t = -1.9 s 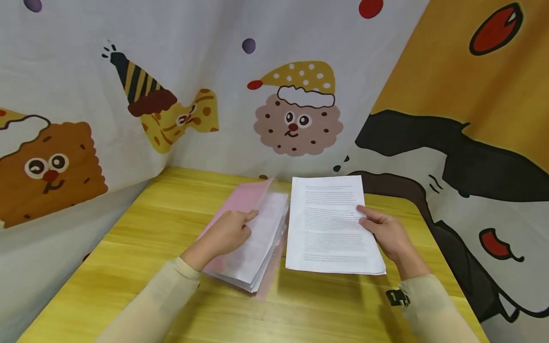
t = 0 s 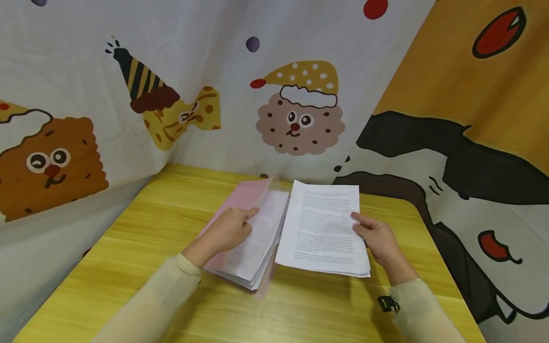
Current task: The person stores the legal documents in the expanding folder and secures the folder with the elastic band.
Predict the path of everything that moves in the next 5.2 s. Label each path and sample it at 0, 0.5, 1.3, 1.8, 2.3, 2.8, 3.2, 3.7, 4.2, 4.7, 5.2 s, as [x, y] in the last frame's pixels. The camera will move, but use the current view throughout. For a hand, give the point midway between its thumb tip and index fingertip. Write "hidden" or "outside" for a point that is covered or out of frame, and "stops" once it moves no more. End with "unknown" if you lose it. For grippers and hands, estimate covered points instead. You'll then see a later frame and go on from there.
stack of white printed documents: [323, 229] [324, 228] [325, 228] [317, 241] [300, 231] [285, 233] [272, 236] [275, 228] [268, 234] [314, 234] [313, 235]
right hand: [355, 220] [357, 220] [356, 219] [343, 226] [330, 221] [318, 225] [295, 225] [296, 221] [287, 225] [348, 228] [345, 223]

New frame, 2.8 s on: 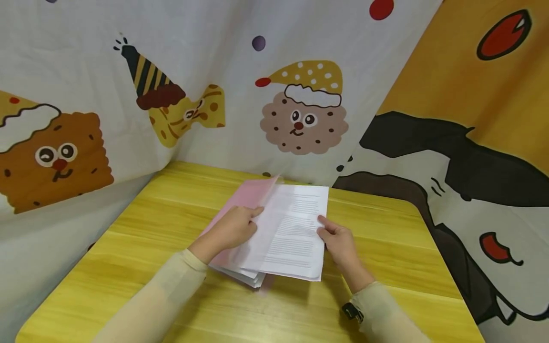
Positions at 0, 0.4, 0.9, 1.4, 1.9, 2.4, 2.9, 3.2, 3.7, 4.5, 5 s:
pink expanding folder: [246, 232] [250, 232] [249, 233] [249, 233] [246, 232] [246, 231] [243, 232] [247, 232] [256, 232] [268, 236] [268, 236]
stack of white printed documents: [287, 232] [275, 233] [277, 226] [271, 232] [316, 232] [316, 234] [294, 223] [286, 226] [279, 232] hidden hidden
left hand: [260, 215] [265, 217] [264, 216] [265, 216] [260, 215] [265, 216] [267, 218] [273, 218] [283, 221] [284, 225] [275, 244]
right hand: [320, 223] [298, 223] [299, 219] [290, 223] [350, 227] [348, 222] [327, 214] [314, 216] [294, 217] [323, 220] [336, 224]

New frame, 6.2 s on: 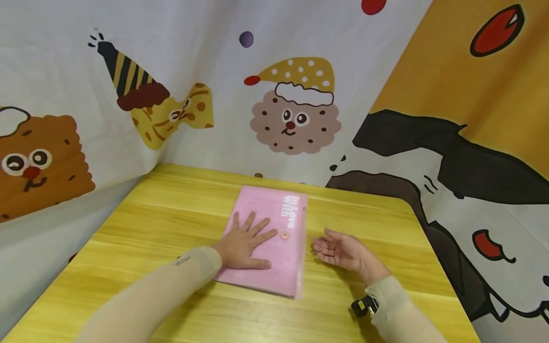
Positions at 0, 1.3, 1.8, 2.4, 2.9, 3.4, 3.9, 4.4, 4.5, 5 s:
right hand: [322, 236] [293, 237] [289, 239] [283, 238] [283, 238] [283, 238] [283, 237] [283, 237] [284, 237] [288, 239]

